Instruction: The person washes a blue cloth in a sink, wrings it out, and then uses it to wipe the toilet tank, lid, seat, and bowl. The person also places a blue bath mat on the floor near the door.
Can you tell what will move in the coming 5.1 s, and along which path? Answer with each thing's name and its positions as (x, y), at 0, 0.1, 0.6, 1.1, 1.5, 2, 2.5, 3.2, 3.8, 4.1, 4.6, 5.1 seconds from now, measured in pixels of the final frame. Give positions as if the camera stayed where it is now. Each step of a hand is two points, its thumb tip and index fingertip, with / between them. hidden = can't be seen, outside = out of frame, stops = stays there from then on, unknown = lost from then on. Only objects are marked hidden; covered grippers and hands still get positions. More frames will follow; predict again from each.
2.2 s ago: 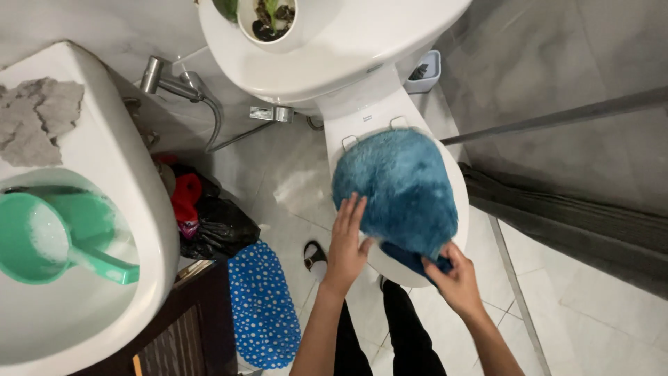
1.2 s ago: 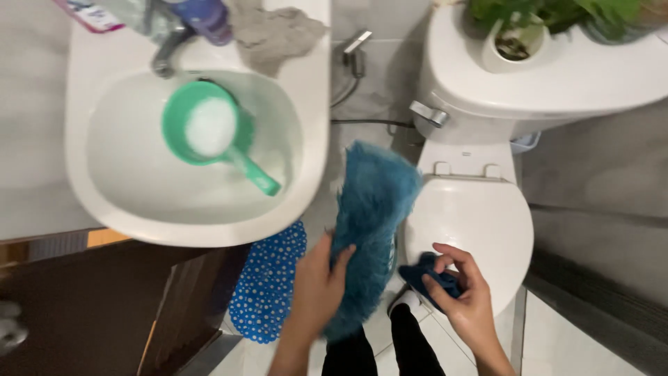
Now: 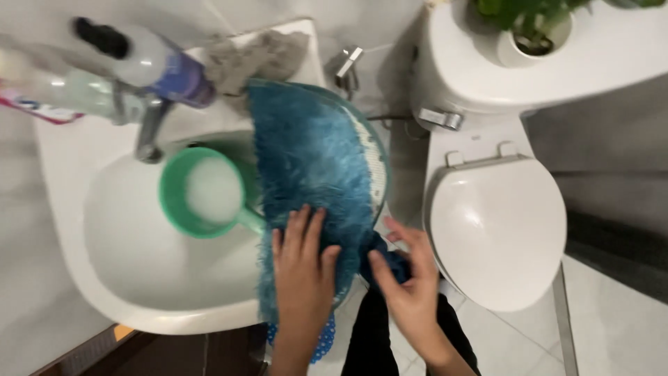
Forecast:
fluffy blue bath mat: (316, 188) (322, 192) (489, 257) stops
dark blue cloth: (384, 263) (407, 267) (562, 314) (585, 257) (561, 225) (570, 170) (583, 270) (541, 191) (531, 300) (529, 256) (573, 238) (557, 313)
left hand: (338, 248)/(320, 212) (345, 259)/(320, 222) (526, 328)/(517, 274) (566, 260)/(549, 241) (557, 232)/(551, 211) (565, 172)/(575, 151) (585, 278)/(592, 256) (529, 186)/(531, 166) (523, 305)/(520, 284) (531, 252)/(532, 232) (581, 237)/(595, 216) (581, 329)/(599, 313)
right hand: (374, 258)/(385, 222) (408, 260)/(422, 228) (589, 353)/(584, 342) (597, 252)/(612, 231) (558, 232)/(555, 211) (573, 176)/(581, 150) (581, 285)/(594, 260) (535, 189)/(532, 165) (526, 307)/(521, 287) (526, 257)/(527, 234) (582, 241)/(603, 223) (574, 332)/(599, 324)

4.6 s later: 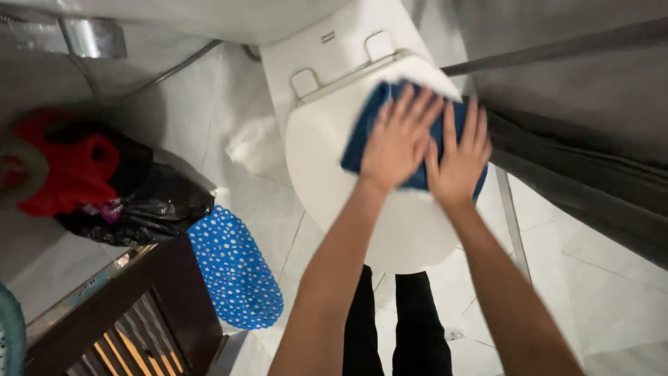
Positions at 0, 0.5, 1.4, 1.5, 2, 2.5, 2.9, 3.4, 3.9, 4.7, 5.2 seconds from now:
dark blue cloth: (417, 138) (425, 237) (420, 262) (415, 260) (236, 84) (174, 69) (323, 256) (304, 135) (310, 141) (449, 233) (483, 253)
white toilet lid: (381, 162) (381, 162) (395, 150) (393, 149) (342, 21) stops
left hand: (428, 133)/(438, 98) (451, 251)/(468, 227) (441, 289)/(446, 259) (438, 297)/(441, 265) (250, 98)/(262, 51) (245, 124)/(173, 61) (303, 233)/(291, 210) (300, 135)/(286, 107) (315, 162)/(316, 137) (434, 272)/(443, 252) (461, 262)/(474, 245)
right hand: (429, 140)/(450, 105) (448, 255)/(476, 238) (450, 289)/(461, 278) (448, 296)/(462, 283) (249, 148)/(299, 101) (265, 144)/(272, 138) (316, 272)/(310, 262) (320, 141)/(325, 112) (313, 155)/(320, 126) (456, 263)/(455, 258) (485, 276)/(495, 269)

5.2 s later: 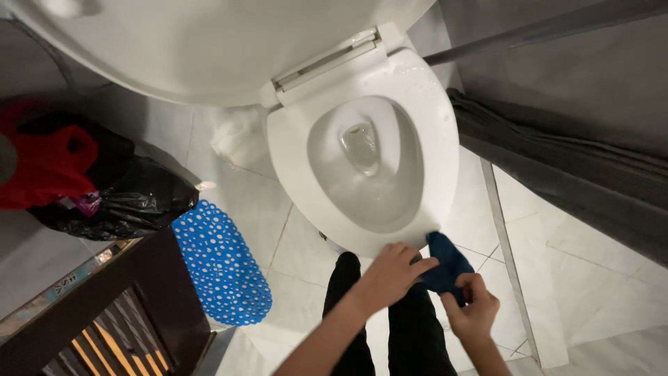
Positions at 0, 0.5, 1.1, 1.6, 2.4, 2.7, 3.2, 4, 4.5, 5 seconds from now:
dark blue cloth: (446, 266) (413, 194) (356, 69) (393, 196) (356, 68) (373, 118) (209, 25) outside outside outside
left hand: (421, 275)/(436, 257) (431, 199)/(436, 169) (345, 71)/(327, 30) (413, 193)/(411, 157) (351, 117)/(361, 70) (365, 134)/(330, 97) (192, 54)/(151, 13) outside outside outside
right hand: (447, 291)/(458, 285) (423, 183)/(435, 163) (326, 63)/(334, 21) (403, 189)/(411, 161) (356, 75)/(356, 57) (371, 127)/(376, 103) (253, 39)/(241, 13) outside outside outside

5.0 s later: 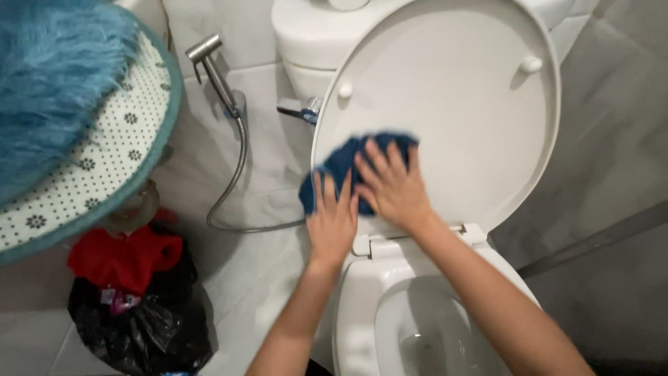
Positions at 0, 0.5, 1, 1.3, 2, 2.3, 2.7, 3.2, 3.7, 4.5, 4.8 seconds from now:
dark blue cloth: (355, 170) (402, 190) (458, 180) (445, 207) (398, 246) (362, 260) (451, 282) outside outside outside outside
white toilet seat: (433, 324) (433, 324) (433, 324) (433, 324) (433, 324) (433, 324) (433, 324) (433, 324) (433, 324) outside outside
left hand: (357, 193)/(353, 170) (399, 215)/(396, 190) (437, 194)/(454, 175) (442, 244)/(438, 221) (384, 257)/(390, 236) (340, 291)/(355, 258) (438, 299)/(453, 289) outside outside outside outside
right hand: (356, 186)/(354, 154) (410, 203)/(410, 173) (452, 192)/(477, 161) (457, 224)/(459, 204) (407, 246)/(413, 229) (371, 270)/(367, 247) (474, 303)/(464, 283) outside outside outside outside

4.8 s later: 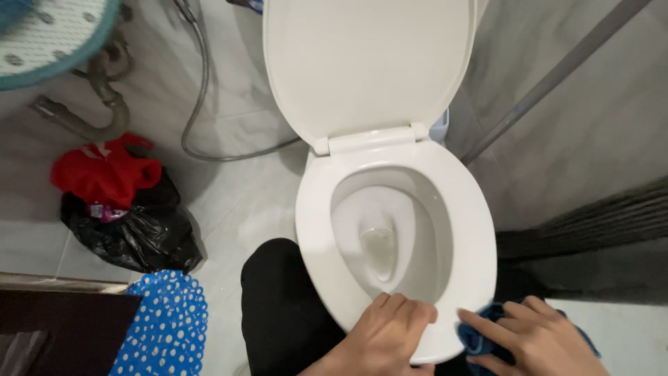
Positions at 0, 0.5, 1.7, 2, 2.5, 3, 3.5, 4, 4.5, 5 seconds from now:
dark blue cloth: (491, 329) (535, 244) (429, 105) (395, 115) outside (286, 39) (321, 152) (387, 162) outside (466, 95)
white toilet seat: (395, 242) (419, 182) (377, 24) (387, 33) stops
left hand: (426, 358)/(431, 318) (478, 261)/(453, 211) (263, 46)/(253, 8) (371, 124)/(309, 45) (302, 5)/outside (263, 80)/(269, 56) (304, 174)/(310, 158) (374, 171)/(384, 159) outside (470, 102)/(476, 93)
right hand: (472, 356)/(466, 308) (523, 235)/(577, 205) (457, 15)/outside (404, 39)/(416, 7) outside (283, 43)/(261, 36) (323, 158)/(310, 152) (405, 168)/(395, 156) (547, 1)/outside (480, 117)/(475, 92)

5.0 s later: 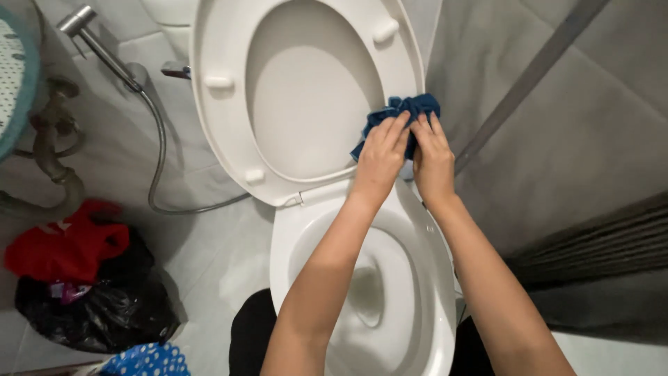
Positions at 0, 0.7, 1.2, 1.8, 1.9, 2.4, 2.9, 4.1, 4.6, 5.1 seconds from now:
dark blue cloth: (402, 123) (421, 204) (448, 300) outside outside (314, 253) (315, 326) (446, 333) (410, 223) (388, 211)
left hand: (404, 131)/(409, 122) (398, 213)/(415, 181) (422, 317)/(432, 290) outside outside/(321, 367) (304, 255)/(316, 236) (343, 345)/(343, 334) (449, 369)/(458, 324) (400, 235)/(421, 212) (363, 224)/(381, 201)
right hand: (421, 141)/(410, 120) (422, 206)/(421, 178) (444, 323)/(431, 293) outside outside (301, 271)/(314, 242) outside/(342, 342) (464, 358)/(472, 316) (409, 239)/(421, 214) (387, 229)/(384, 201)

